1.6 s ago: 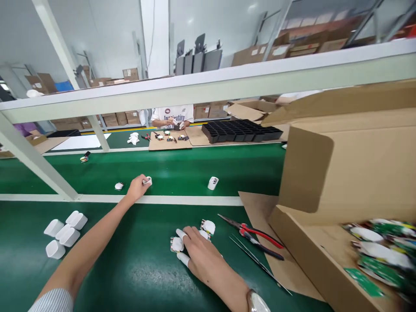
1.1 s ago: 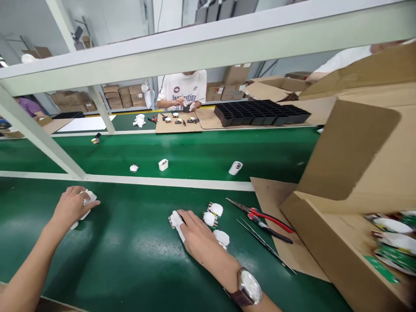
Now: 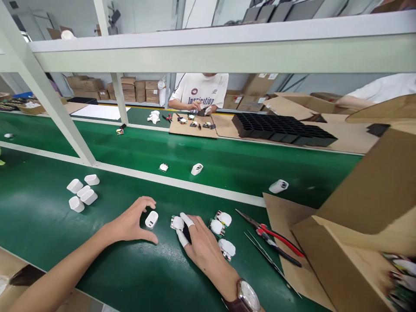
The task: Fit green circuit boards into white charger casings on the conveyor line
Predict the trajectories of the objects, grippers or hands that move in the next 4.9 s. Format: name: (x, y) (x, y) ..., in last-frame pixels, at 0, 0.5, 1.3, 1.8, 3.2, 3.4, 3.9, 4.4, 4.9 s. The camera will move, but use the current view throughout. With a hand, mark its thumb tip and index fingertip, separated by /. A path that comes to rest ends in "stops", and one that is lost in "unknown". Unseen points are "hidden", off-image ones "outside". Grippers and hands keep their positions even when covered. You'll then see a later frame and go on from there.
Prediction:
white charger casing: (151, 219) (152, 217) (159, 230) (161, 230) (157, 164) stops
white charger casing: (92, 179) (92, 179) (92, 179) (92, 179) (92, 179) (100, 184) (125, 197) (157, 214) (152, 222)
circuit board with white pad: (177, 223) (171, 226) (166, 230) (162, 231) hidden hidden hidden hidden hidden
circuit board with white pad: (164, 167) (164, 167) (164, 167) (164, 167) (171, 232) (175, 231) (178, 231) (182, 222) (178, 218)
left hand: (158, 242)/(156, 212) (157, 231)/(164, 215) (165, 237)/(166, 215) (166, 242)/(165, 219) (134, 171)/(132, 162) (104, 178)/(98, 176) (157, 208)/(159, 204) (156, 223)/(158, 208) (159, 234)/(160, 207)
right hand: (183, 228)/(177, 216) (179, 235)/(174, 218) (174, 238)/(167, 227) (163, 244)/(160, 225) (187, 238)/(172, 228) (184, 241)/(175, 234) (180, 234)/(172, 221) (181, 231)/(174, 217) (181, 234)/(176, 218)

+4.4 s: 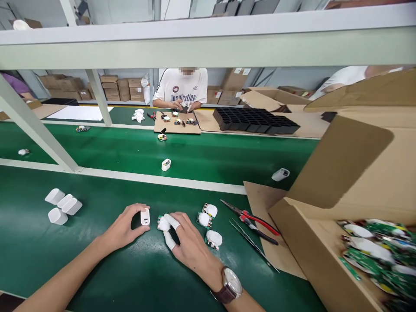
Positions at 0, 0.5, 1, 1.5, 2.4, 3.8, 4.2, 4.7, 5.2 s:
white charger casing: (145, 216) (140, 223) (145, 232) (147, 235) (150, 234) (147, 160) (234, 170) stops
white charger casing: (73, 206) (73, 206) (73, 206) (73, 206) (73, 206) (73, 206) (71, 204) (115, 211) (149, 220)
circuit board with white pad: (163, 224) (156, 222) (142, 226) (139, 227) (147, 232) hidden hidden hidden hidden
circuit board with white pad: (210, 210) (210, 210) (210, 210) (210, 210) (210, 210) (213, 205) (172, 221) (167, 229) (163, 228)
left hand: (145, 224)/(146, 210) (149, 235)/(148, 208) (157, 239)/(154, 223) (158, 243)/(157, 225) (148, 239)/(145, 231) (149, 164)/(148, 161) (88, 201)/(77, 202) (116, 212)/(113, 215) (150, 232)/(151, 207)
right hand: (170, 229)/(161, 216) (170, 232)/(163, 218) (162, 242)/(155, 227) (159, 243)/(151, 231) (157, 243)/(148, 234) (214, 210)/(215, 211) (180, 222)/(175, 215) (167, 235)/(165, 224) (170, 236)/(164, 218)

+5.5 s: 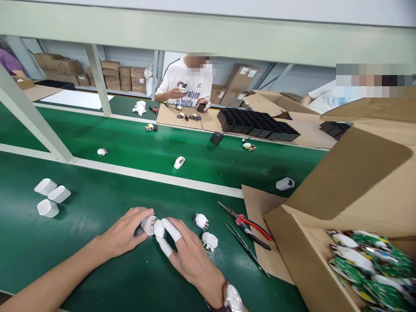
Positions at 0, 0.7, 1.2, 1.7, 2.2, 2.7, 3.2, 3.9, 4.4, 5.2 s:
white charger casing: (148, 225) (149, 228) (153, 225) (177, 165) stops
white charger casing: (59, 194) (59, 194) (59, 194) (59, 194) (59, 194) (71, 194) (145, 230) (146, 232) (148, 234) (149, 157)
circuit board with white pad: (201, 221) (201, 221) (195, 219) (189, 218) (173, 222) (169, 223) (169, 223) (154, 233) (151, 234) hidden
circuit board with white pad: (102, 152) (102, 152) (102, 152) (102, 152) (147, 202) (147, 203) (147, 203) (147, 203) (147, 203) (153, 215)
left hand: (147, 231)/(154, 212) (149, 236)/(155, 218) (150, 226)/(150, 231) (156, 164)/(154, 153) (141, 206)/(146, 192) (83, 195)/(79, 199) (149, 249)/(150, 216) (153, 238)/(155, 225) (151, 240)/(155, 227) (150, 158)/(150, 159)
right hand: (168, 239)/(162, 220) (155, 243)/(152, 227) (184, 220)/(186, 212) (191, 225)/(189, 220) (184, 232)/(171, 223) (179, 230)/(173, 230) (174, 229)/(168, 219) (165, 243)/(158, 238) (155, 246)/(151, 232) (155, 231)/(148, 210)

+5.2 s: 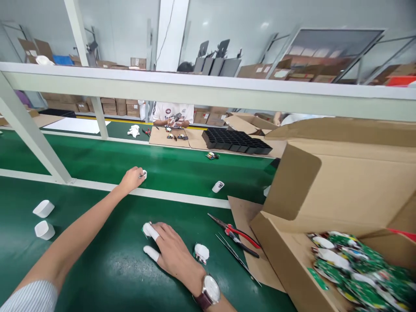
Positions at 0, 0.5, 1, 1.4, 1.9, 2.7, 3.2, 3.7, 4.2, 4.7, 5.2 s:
white charger casing: (142, 174) (219, 191) stops
white charger casing: (45, 230) (45, 230) (111, 220) (147, 230) (147, 233) (150, 234) (149, 235) (154, 227) (154, 184) stops
white charger casing: (44, 208) (44, 208) (44, 208) (44, 208) (44, 208) (44, 208) (44, 208) (44, 208) (44, 208) (44, 208) (91, 216)
circuit board with white pad: (148, 230) (167, 231) (165, 231) (159, 232) (155, 238) (153, 241) (153, 242) (154, 233) hidden hidden hidden
circuit board with white pad: (26, 170) (26, 170) (26, 170) (26, 170) (26, 170) (26, 170) (26, 170) (26, 170) (78, 206) (126, 241) (132, 246)
left hand: (144, 176)/(144, 176) (73, 208)/(65, 205) (111, 227)/(109, 228) (147, 241)/(148, 220) (146, 242)/(150, 223) (150, 249)/(152, 229) (146, 249)/(152, 245) (151, 233)/(150, 237) (143, 184)/(142, 171) (133, 231)/(131, 211) (94, 221)/(99, 208)
right hand: (150, 245)/(143, 224) (171, 238)/(168, 235) (176, 241)/(167, 240) (167, 239)/(162, 227) (167, 248)/(155, 239) (158, 254)/(151, 246) (158, 247)/(153, 235) (165, 244)/(156, 231) (172, 247)/(159, 239) (159, 246)/(153, 232) (153, 250)/(141, 242)

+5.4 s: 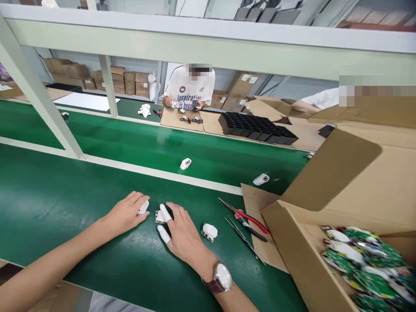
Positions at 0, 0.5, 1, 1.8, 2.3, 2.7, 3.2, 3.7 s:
white charger casing: (143, 206) (144, 206) (144, 217) (150, 221) (152, 224) (153, 223) (152, 221) (153, 215)
circuit board with white pad: (161, 216) (178, 203) (184, 180) (164, 193) (164, 190) (157, 203) (150, 198) (168, 199)
left hand: (146, 211)/(150, 199) (145, 217)/(149, 193) (149, 227)/(156, 210) (159, 223)/(155, 213) (157, 227)/(157, 217) (158, 231)/(157, 218) (159, 229)/(158, 219) (151, 220)/(154, 223)
right hand: (169, 224)/(161, 210) (171, 224)/(163, 210) (170, 221)/(169, 206) (164, 231)/(158, 221) (161, 231)/(157, 221) (151, 235)/(151, 221) (155, 229)/(151, 218) (171, 219)/(167, 208)

